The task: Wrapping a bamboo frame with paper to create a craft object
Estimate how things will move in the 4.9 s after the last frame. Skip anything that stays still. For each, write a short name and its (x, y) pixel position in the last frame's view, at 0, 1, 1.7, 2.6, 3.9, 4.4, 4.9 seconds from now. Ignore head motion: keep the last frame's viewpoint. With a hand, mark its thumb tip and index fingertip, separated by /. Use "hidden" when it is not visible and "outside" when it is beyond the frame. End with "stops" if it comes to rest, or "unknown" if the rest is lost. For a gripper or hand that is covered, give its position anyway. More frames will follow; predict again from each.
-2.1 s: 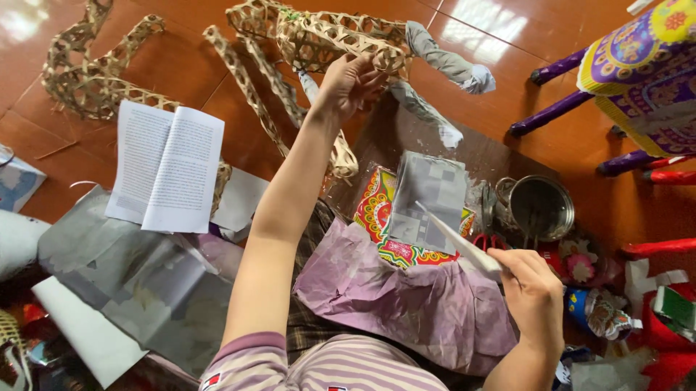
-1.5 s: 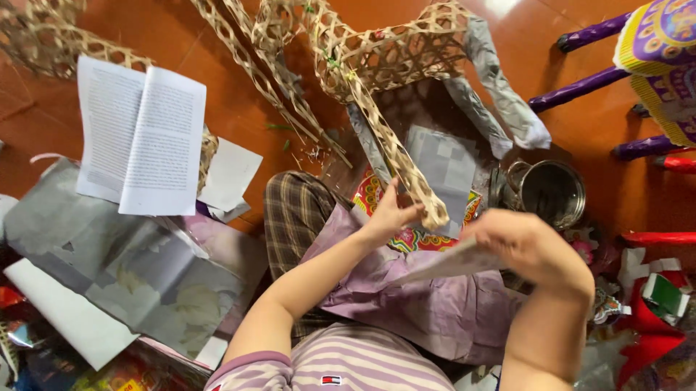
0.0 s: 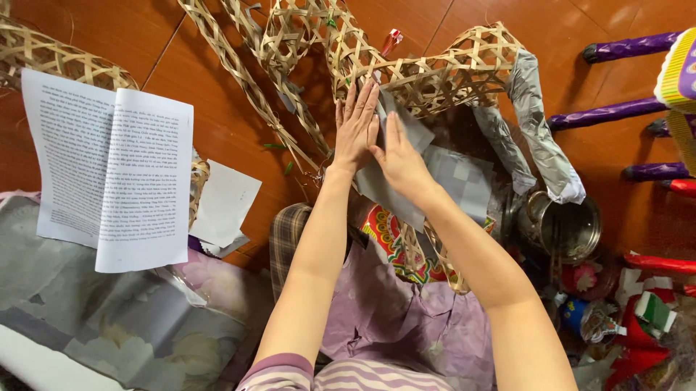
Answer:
woven bamboo horse frame: (405, 83) (424, 82) (411, 81) (421, 80) (405, 80) (453, 72) (407, 26)
gray paper sheet: (396, 130) (395, 157) (397, 154) (394, 159) (371, 147) (396, 141) (458, 153)
left hand: (376, 118)/(378, 86) (397, 119)/(361, 92) (391, 124)/(365, 96) (387, 117)/(353, 91) (372, 172)/(391, 172) (405, 232)/(423, 180) (383, 238)/(393, 180)
right hand: (372, 145)/(390, 112) (397, 168)/(393, 124) (447, 60)/(445, 61) (434, 166)/(403, 180) (353, 160)/(381, 120) (504, 188)/(544, 118) (452, 108)/(445, 104)

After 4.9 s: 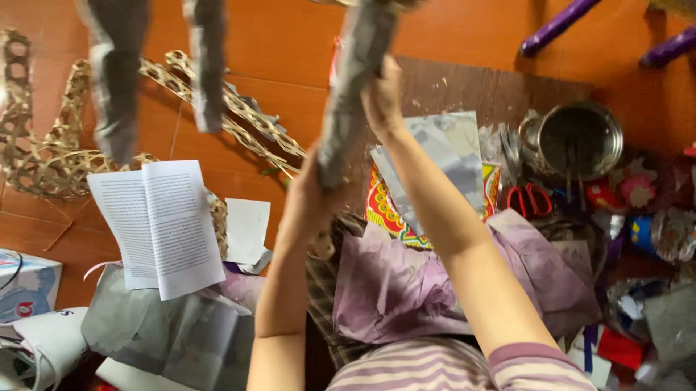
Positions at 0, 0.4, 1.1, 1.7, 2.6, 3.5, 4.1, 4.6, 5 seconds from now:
woven bamboo horse frame: (272, 22) (225, 58) (257, 41) stops
gray paper sheet: (353, 92) (268, 85) (310, 79) stops
gray patterned paper sheet: (426, 179) (411, 168) (420, 165) (448, 198) (458, 176) (461, 185) (421, 142) (417, 140) (429, 144)
red-handled scissors: (526, 193) (526, 193) (526, 193) (526, 193) (526, 193) (526, 193) (505, 179) (501, 163) (478, 221)
left hand: (348, 192)/(330, 141) (271, 132)/(253, 102) (383, 189)/(361, 183) (403, 226)/(409, 226) (388, 179)/(379, 165) (417, 205)/(416, 163) (401, 173)/(394, 164) (405, 174)/(395, 166) (414, 181)/(406, 174)
right hand: (352, 60)/(350, 60) (430, 170)/(431, 158) (409, 200)/(410, 192) (458, 181)/(478, 135) (479, 165)/(496, 135) (466, 176)/(462, 175) (505, 193)/(518, 159) (500, 187)/(492, 154) (463, 237)/(463, 215)

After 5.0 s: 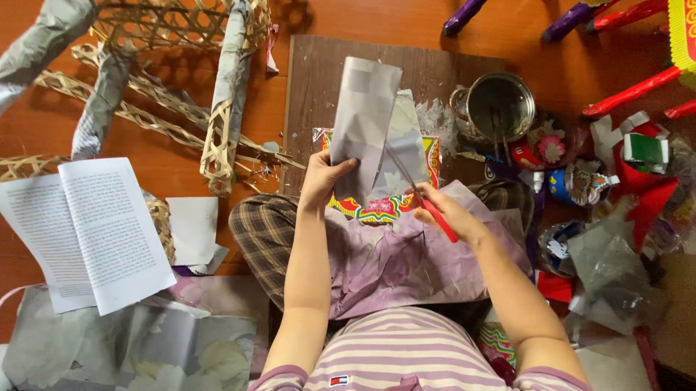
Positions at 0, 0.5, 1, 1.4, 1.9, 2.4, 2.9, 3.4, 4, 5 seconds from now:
gray patterned paper sheet: (364, 122) (389, 140) (383, 140) (379, 138) (381, 126) (413, 98) (352, 155) (356, 156) (369, 157) (357, 142)
red-handled scissors: (422, 198) (424, 201) (416, 197) (410, 191) (408, 193) (407, 136) (436, 148) (445, 156) stops
left hand: (358, 163)/(350, 158) (376, 178)/(369, 164) (378, 179)/(370, 162) (383, 182)/(375, 158) (365, 120)/(358, 114) (391, 110)/(385, 114) (335, 167)/(330, 173) (341, 172)/(338, 176) (334, 168)/(325, 159) (327, 161)/(315, 160)
right hand: (410, 215)/(409, 193) (415, 220)/(418, 197) (414, 213)/(415, 202) (401, 202)/(398, 194) (392, 170)/(385, 166) (396, 130)/(395, 126) (433, 156)/(448, 145) (390, 172)/(400, 161) (422, 157)/(444, 136) (455, 127)/(458, 118)

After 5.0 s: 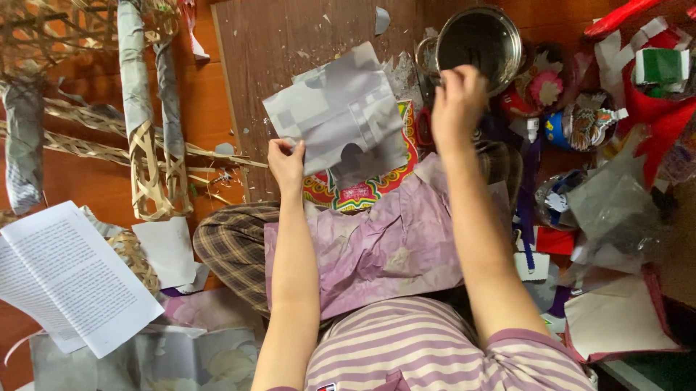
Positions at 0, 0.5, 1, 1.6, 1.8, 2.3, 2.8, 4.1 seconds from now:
gray patterned paper sheet: (333, 117) (325, 126) (322, 134) (313, 131) (319, 137) (319, 134) (321, 133) (319, 124)
long glue brush: (475, 65) (482, 75) (391, 141) (362, 138) (383, 166) (391, 152) (374, 137) (368, 117)
left hand: (304, 144)/(291, 146) (292, 149)/(288, 139) (345, 157)/(348, 144) (358, 155)/(354, 154) (348, 160)/(351, 155) (349, 164)/(345, 155) (329, 158)/(327, 133) (290, 164)/(276, 154)
right hand: (436, 86)/(438, 75) (502, 103)/(499, 89) (438, 170)/(427, 152) (410, 167)/(396, 147) (430, 195)/(412, 178) (430, 186)/(420, 169) (407, 163)/(401, 157) (389, 139)/(387, 136)

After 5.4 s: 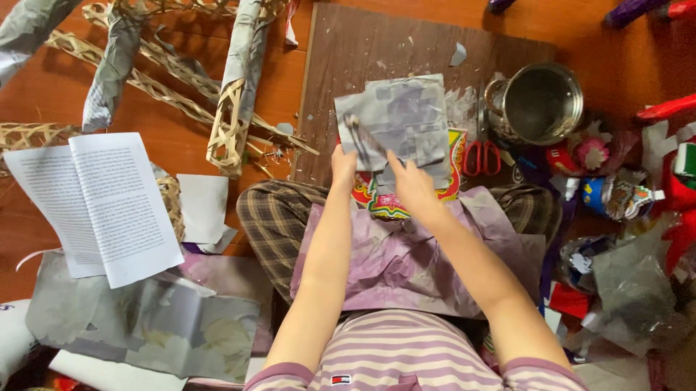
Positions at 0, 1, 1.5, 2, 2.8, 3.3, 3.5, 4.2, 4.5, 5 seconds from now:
woven bamboo horse frame: (179, 11) (179, 11) (179, 11) (179, 11) (179, 11) (179, 11) (179, 11) (179, 11) (179, 11) (234, 4)
gray paper sheet: (242, 43) (242, 43) (242, 43) (242, 43) (242, 43) (242, 43) (242, 43) (242, 43) (242, 43) outside
gray patterned paper sheet: (391, 128) (393, 134) (395, 130) (396, 133) (395, 139) (394, 140) (395, 139) (405, 123) (425, 136) (484, 162)
long glue brush: (370, 141) (444, 179) (424, 133) (400, 137) (451, 166) (538, 139) (587, 127) (602, 192) stops
left hand: (359, 151)/(352, 144) (348, 145)/(348, 146) (354, 150)/(350, 147) (355, 150)/(352, 147) (355, 151)/(351, 148) (354, 150)/(350, 146) (360, 150)/(356, 144) (382, 139)/(376, 125) (274, 104)/(235, 107) outside
right hand: (404, 176)/(389, 153) (430, 213)/(420, 200) (406, 165)/(400, 158) (391, 164)/(385, 155) (446, 188)/(436, 181) (486, 164)/(485, 159) (527, 144)/(513, 142) (450, 149)/(415, 155) (489, 119)/(446, 118) (535, 162)/(508, 140)

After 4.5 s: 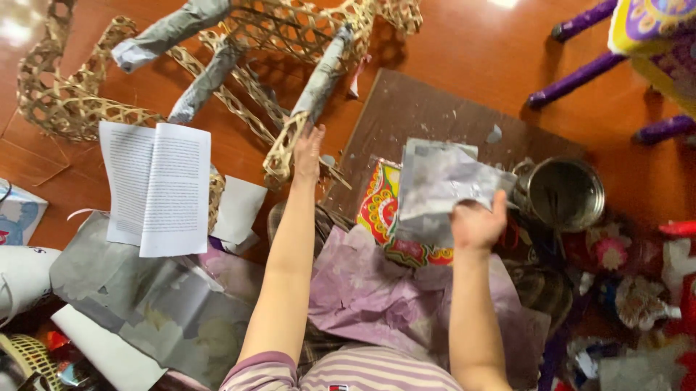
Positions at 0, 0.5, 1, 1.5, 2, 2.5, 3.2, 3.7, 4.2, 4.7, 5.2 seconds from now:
woven bamboo horse frame: (288, 27) (327, 45) (378, 148) (375, 147) (376, 149) (373, 148) (373, 148) (373, 148) (378, 152) (373, 153) (363, 152)
gray paper sheet: (322, 76) (353, 5) (402, 106) (400, 106) (402, 104) (417, 105) (417, 105) (417, 105) (411, 112) (406, 119) (397, 116)
gray patterned paper sheet: (451, 187) (498, 222) (516, 160) (445, 152) (423, 157) (428, 150) (435, 157) (432, 155) (421, 161) (407, 166) (407, 164)
left hand: (332, 126)/(298, 119) (304, 10)/(315, 14) (357, 93)/(359, 88) (382, 138)/(379, 109) (377, 130)/(373, 126) (385, 131)/(380, 130) (394, 132)/(387, 132) (392, 131)/(382, 132) (408, 122)/(423, 97) (423, 109)/(422, 106) (376, 169)/(379, 135)
right hand: (511, 187)/(474, 177) (544, 234)/(524, 209) (483, 194)/(481, 175) (393, 198)/(387, 161) (399, 206)/(401, 154) (487, 151)/(490, 151) (489, 148)/(498, 136) (435, 160)/(440, 148) (418, 178)/(426, 143) (407, 188)/(419, 143) (398, 185)/(414, 139)

